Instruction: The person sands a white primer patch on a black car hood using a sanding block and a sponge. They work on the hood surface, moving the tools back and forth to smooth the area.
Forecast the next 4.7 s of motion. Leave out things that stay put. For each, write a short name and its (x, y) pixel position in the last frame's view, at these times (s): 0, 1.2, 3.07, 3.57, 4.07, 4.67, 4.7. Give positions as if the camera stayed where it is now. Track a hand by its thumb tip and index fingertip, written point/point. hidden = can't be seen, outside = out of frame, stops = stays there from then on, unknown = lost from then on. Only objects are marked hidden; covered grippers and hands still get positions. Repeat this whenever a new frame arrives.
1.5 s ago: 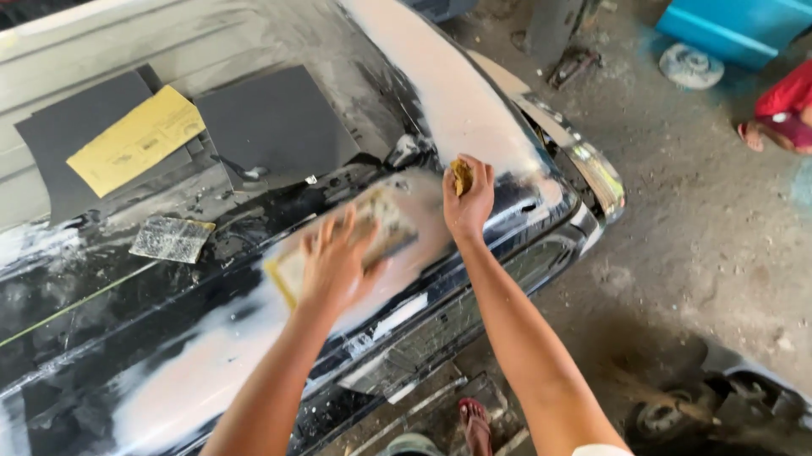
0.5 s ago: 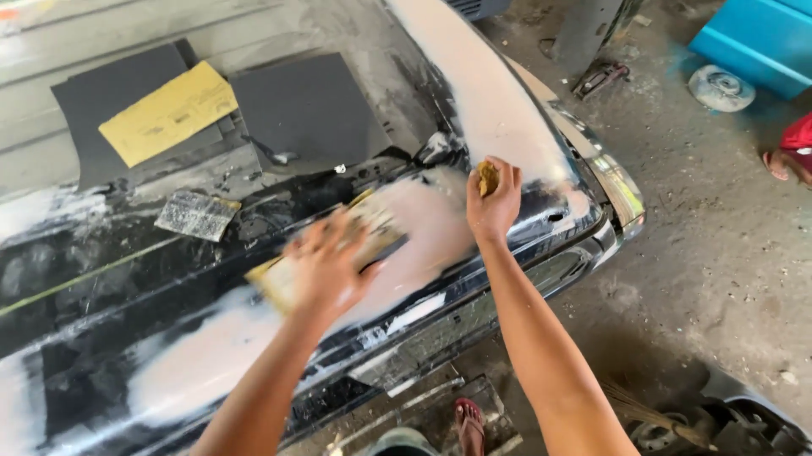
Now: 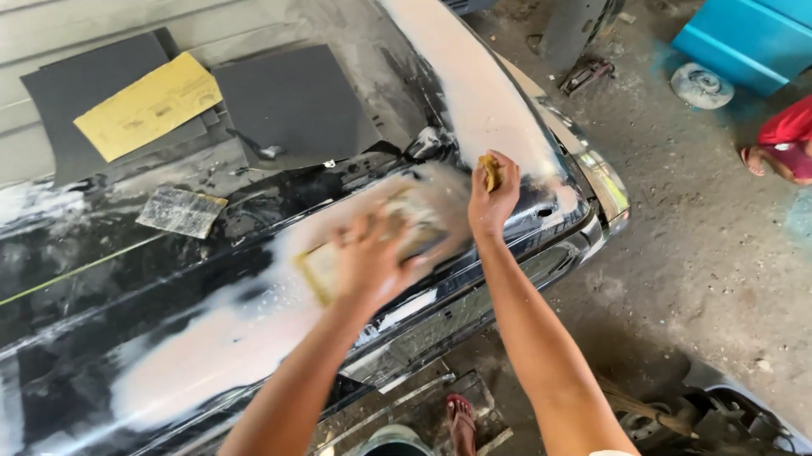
rectangular sanding block with sandpaper: (370, 244) (353, 258) (277, 283) (357, 256) (426, 250) (300, 260) (282, 267)
yellow sponge: (490, 172) hidden hidden outside (674, 381) (305, 217) (307, 219)
left hand: (414, 263)/(407, 225) (397, 272)/(391, 232) (343, 282)/(322, 242) (416, 267)/(404, 223) (465, 264)/(459, 223) (365, 267)/(348, 235) (341, 276)/(332, 237)
right hand: (485, 171)/(489, 157) (546, 239)/(552, 242) unknown

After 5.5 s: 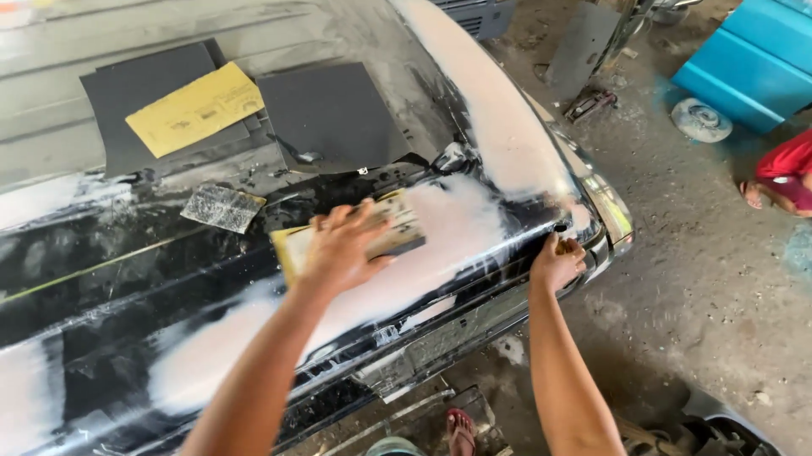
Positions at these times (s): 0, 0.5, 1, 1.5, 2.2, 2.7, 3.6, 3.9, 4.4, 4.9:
rectangular sanding block with sandpaper: (348, 238) (382, 221) (401, 213) (417, 214) (335, 257) (360, 259) (440, 250) (331, 285) (326, 293) (325, 290)
left hand: (385, 264)/(385, 227) (416, 249)/(417, 211) (432, 241)/(433, 207) (460, 237)/(458, 207) (390, 271)/(384, 232) (406, 279)/(405, 240) (470, 271)/(467, 235) (384, 294)/(378, 259) stops
right hand: (548, 235)/(565, 244) (553, 247)/(560, 242) stops

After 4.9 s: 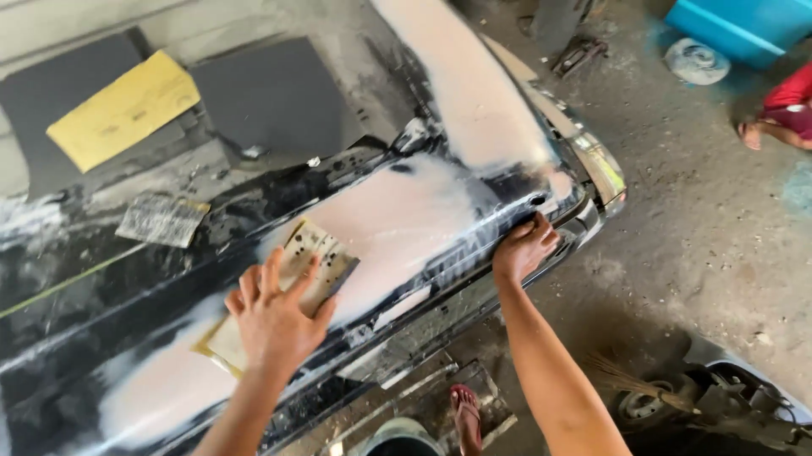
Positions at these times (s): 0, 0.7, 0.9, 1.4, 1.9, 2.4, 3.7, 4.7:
rectangular sanding block with sandpaper: (279, 300) (421, 241) (380, 259) (381, 282) (370, 274) (344, 328) (346, 321) (346, 299)
left hand: (344, 297)/(331, 258) (457, 257)/(461, 221) (422, 277)/(423, 240) (418, 293)/(424, 259) (414, 278)/(421, 251) (393, 316)/(397, 292) (393, 311)/(399, 288) (391, 300)/(387, 274)

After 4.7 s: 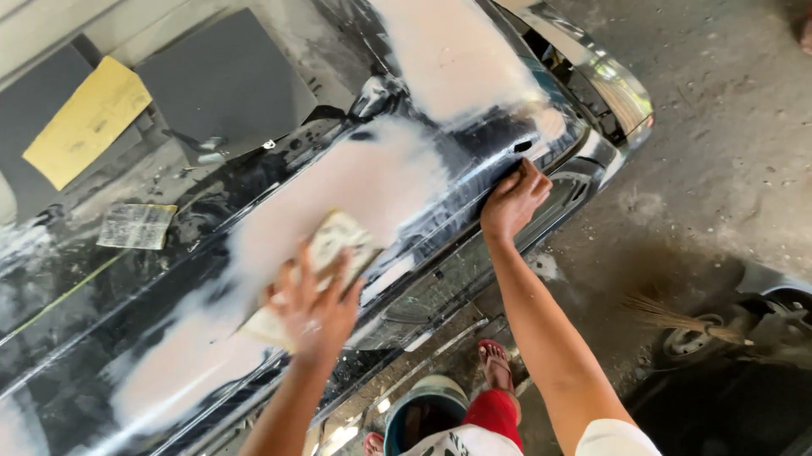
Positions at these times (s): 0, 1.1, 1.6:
rectangular sanding block with sandpaper: (311, 281) (321, 279) (284, 326)
left hand: (361, 276)/(350, 250) (366, 279)/(363, 250) (341, 308)/(339, 284)

